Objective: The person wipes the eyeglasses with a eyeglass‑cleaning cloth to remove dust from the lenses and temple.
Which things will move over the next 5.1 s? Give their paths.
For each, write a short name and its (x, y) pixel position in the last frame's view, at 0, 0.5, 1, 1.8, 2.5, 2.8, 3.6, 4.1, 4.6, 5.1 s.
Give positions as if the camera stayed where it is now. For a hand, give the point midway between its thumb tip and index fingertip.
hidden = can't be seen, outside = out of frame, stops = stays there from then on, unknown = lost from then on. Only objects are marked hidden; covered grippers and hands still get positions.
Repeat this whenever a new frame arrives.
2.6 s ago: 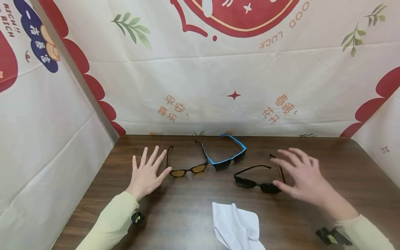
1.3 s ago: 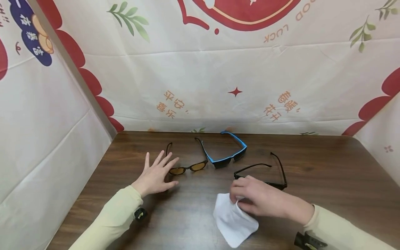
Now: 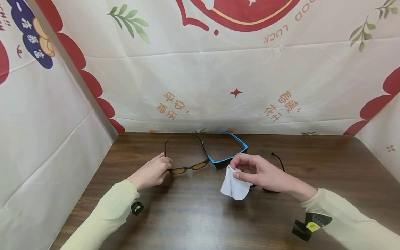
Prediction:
amber-lens sunglasses: (189, 167) (195, 158) (212, 147) (223, 145) (228, 140) (229, 142) (229, 146) (225, 144) (227, 147) (225, 144)
white cleaning cloth: (236, 185) (234, 179) (235, 169) (228, 160) (223, 160) (235, 148) (232, 152) (221, 163) (227, 153) (228, 163)
left hand: (175, 172) (183, 168) (203, 164) (219, 166) (222, 163) (226, 167) (223, 171) (218, 168) (222, 173) (220, 168)
right hand: (239, 173) (237, 168) (235, 157) (229, 153) (228, 164) (236, 152) (234, 155) (224, 167) (230, 158) (229, 165)

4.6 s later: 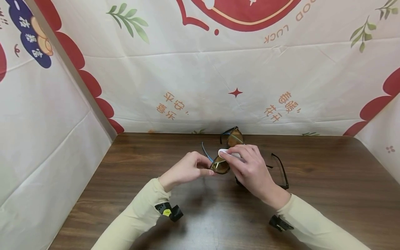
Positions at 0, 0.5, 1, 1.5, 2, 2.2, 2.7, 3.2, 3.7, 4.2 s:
amber-lens sunglasses: (227, 148) (225, 144) (228, 148) (229, 145) (234, 144) (234, 144) (234, 148) (230, 151) (225, 156) (225, 160)
white cleaning cloth: (227, 153) (228, 164) (228, 155) (229, 165) (225, 162) (229, 162) (232, 154) (238, 160) (252, 146) (234, 153)
left hand: (222, 174) (220, 168) (224, 173) (225, 171) (230, 169) (229, 168) (231, 173) (223, 173) (215, 176) (215, 179)
right hand: (230, 158) (229, 166) (230, 159) (232, 168) (230, 164) (231, 167) (236, 158) (242, 161) (254, 145) (238, 153)

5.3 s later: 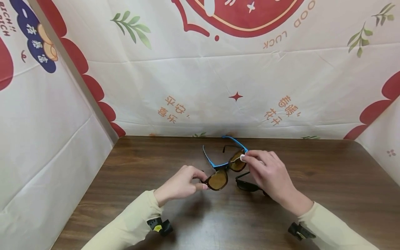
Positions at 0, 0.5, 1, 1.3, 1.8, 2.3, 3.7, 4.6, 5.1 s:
amber-lens sunglasses: (227, 169) (227, 165) (230, 171) (227, 169) (228, 170) (231, 168) (210, 143) (194, 143) (219, 159)
white cleaning cloth: (245, 159) (237, 166) (235, 164) (241, 165) (237, 169) (238, 159) (249, 165) (239, 175) (222, 167)
left hand: (214, 187) (216, 185) (217, 187) (214, 187) (215, 187) (217, 185) (199, 157) (190, 157) (212, 177)
right hand: (250, 160) (243, 168) (242, 166) (247, 167) (245, 170) (245, 162) (255, 165) (246, 176) (229, 170)

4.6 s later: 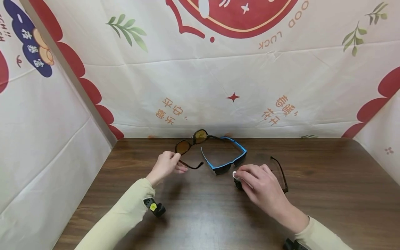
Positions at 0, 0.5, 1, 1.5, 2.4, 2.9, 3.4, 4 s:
amber-lens sunglasses: (192, 144) (217, 160) (229, 156) (231, 156) (230, 154) (234, 151) (236, 154) (235, 157)
white cleaning cloth: (237, 176) (220, 168) hidden hidden (219, 166) (217, 160) (221, 157) (224, 159)
left hand: (188, 159) (210, 178) (221, 179) (223, 178) (223, 173) (227, 172) (227, 176) (224, 176)
right hand: (244, 177) (227, 170) (220, 165) (229, 163) (226, 167) (226, 160) (231, 158) (233, 161)

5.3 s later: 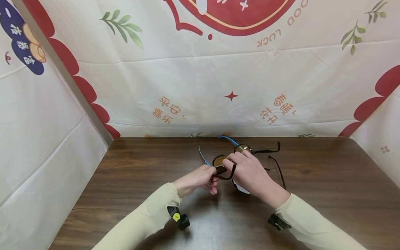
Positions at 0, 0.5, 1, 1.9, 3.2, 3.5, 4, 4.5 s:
white cleaning cloth: (240, 186) (246, 177) (246, 179) hidden hidden hidden hidden hidden
right hand: (235, 166) (244, 157) (244, 153) (247, 157) (244, 155) (251, 150) (248, 153) (245, 151)

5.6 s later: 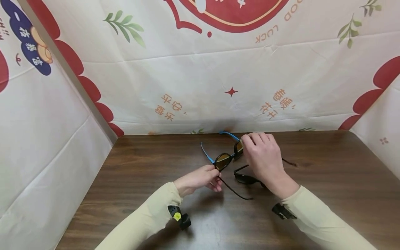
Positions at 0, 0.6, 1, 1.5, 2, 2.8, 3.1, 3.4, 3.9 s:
amber-lens sunglasses: (233, 156) (234, 154) (233, 148) (232, 144) (224, 142) (210, 134) stops
white cleaning cloth: hidden (235, 171) (229, 177) (229, 179) (235, 183) (244, 186) (236, 194) (236, 179) (218, 171)
left hand: (226, 177) (225, 173) (228, 172) (226, 168) (218, 161) (203, 153) (203, 152) (204, 153) (208, 155)
right hand: (252, 141) (238, 158) (231, 166) (227, 170) (232, 178) (237, 179) (232, 182) (232, 173) (216, 160)

